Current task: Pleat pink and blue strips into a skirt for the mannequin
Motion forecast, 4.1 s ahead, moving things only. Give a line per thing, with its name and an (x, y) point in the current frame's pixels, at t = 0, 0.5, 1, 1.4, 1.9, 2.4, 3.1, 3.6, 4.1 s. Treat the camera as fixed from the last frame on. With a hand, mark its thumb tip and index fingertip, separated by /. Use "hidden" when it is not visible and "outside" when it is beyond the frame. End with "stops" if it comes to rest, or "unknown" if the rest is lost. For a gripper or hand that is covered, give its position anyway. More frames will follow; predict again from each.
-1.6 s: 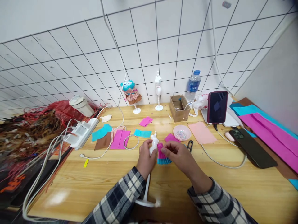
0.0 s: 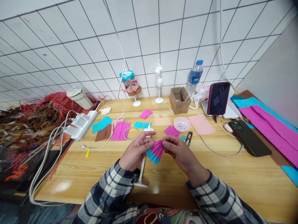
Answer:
pleated pink and blue paper strip: (156, 151) (154, 149) (156, 145) (157, 142) (156, 139) (156, 141) (156, 140) (155, 142) (156, 150)
left hand: (156, 143)/(155, 134) (156, 144)/(153, 131) (158, 156)/(155, 132) (160, 157)/(156, 135) (159, 147)/(152, 136) (158, 145)/(158, 140) (160, 146)/(156, 139) (155, 142)/(154, 138) (157, 148)/(153, 136)
right hand: (162, 143)/(162, 144) (160, 141)/(160, 144) (162, 137)/(163, 140) (164, 135)/(164, 138) (165, 136)/(165, 138) (164, 136)/(164, 139) (165, 136)/(164, 139) (164, 138)/(162, 138) (155, 153)/(157, 141)

